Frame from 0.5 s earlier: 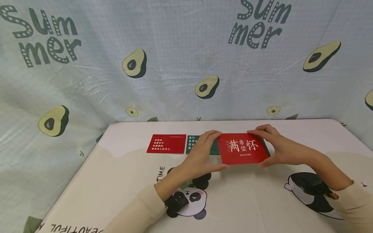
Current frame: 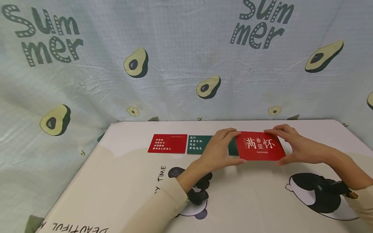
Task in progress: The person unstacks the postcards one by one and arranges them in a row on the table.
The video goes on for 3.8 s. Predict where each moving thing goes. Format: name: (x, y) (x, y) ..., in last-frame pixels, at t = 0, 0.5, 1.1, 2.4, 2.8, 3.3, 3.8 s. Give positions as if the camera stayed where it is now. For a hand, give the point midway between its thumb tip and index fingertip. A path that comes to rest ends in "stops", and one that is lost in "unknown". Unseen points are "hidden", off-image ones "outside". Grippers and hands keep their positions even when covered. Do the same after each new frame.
red postcard with large white Chinese characters: (260, 146) (271, 144) (283, 146) (292, 147) stops
left hand: (240, 146) (250, 146) (262, 147) (272, 148) stops
right hand: (267, 148) (281, 146) (290, 147) (300, 149) stops

